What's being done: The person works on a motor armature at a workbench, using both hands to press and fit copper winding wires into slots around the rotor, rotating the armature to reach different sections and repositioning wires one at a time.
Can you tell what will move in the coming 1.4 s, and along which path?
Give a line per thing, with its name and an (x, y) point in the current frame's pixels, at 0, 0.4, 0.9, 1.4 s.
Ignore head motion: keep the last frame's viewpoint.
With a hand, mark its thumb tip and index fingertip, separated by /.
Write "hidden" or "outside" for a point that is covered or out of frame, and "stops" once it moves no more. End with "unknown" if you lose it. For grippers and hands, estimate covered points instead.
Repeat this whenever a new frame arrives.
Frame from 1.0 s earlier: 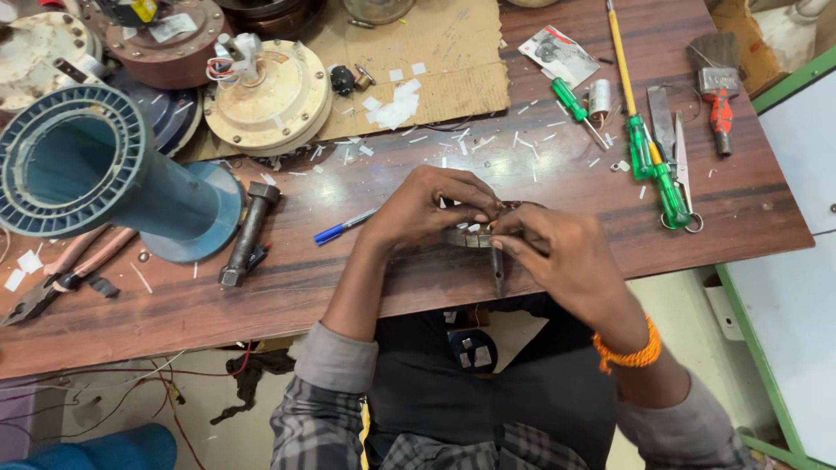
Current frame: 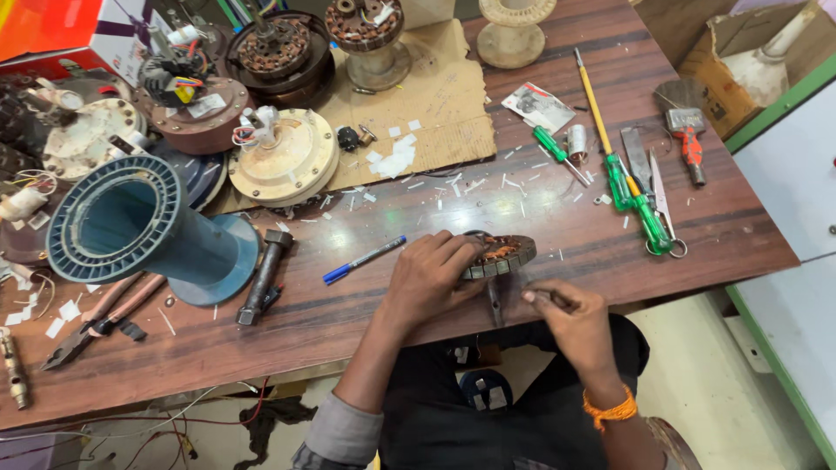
small dark metal tool: (559, 300) (566, 285) (549, 234) hidden
left hand: (484, 279)/(477, 250) (484, 280)/(478, 251) (504, 287)/(483, 257) (511, 244)/(505, 229)
right hand: (529, 296)/(529, 291) (529, 276)/(532, 266) (513, 236)/(517, 226) (516, 232)/(525, 222)

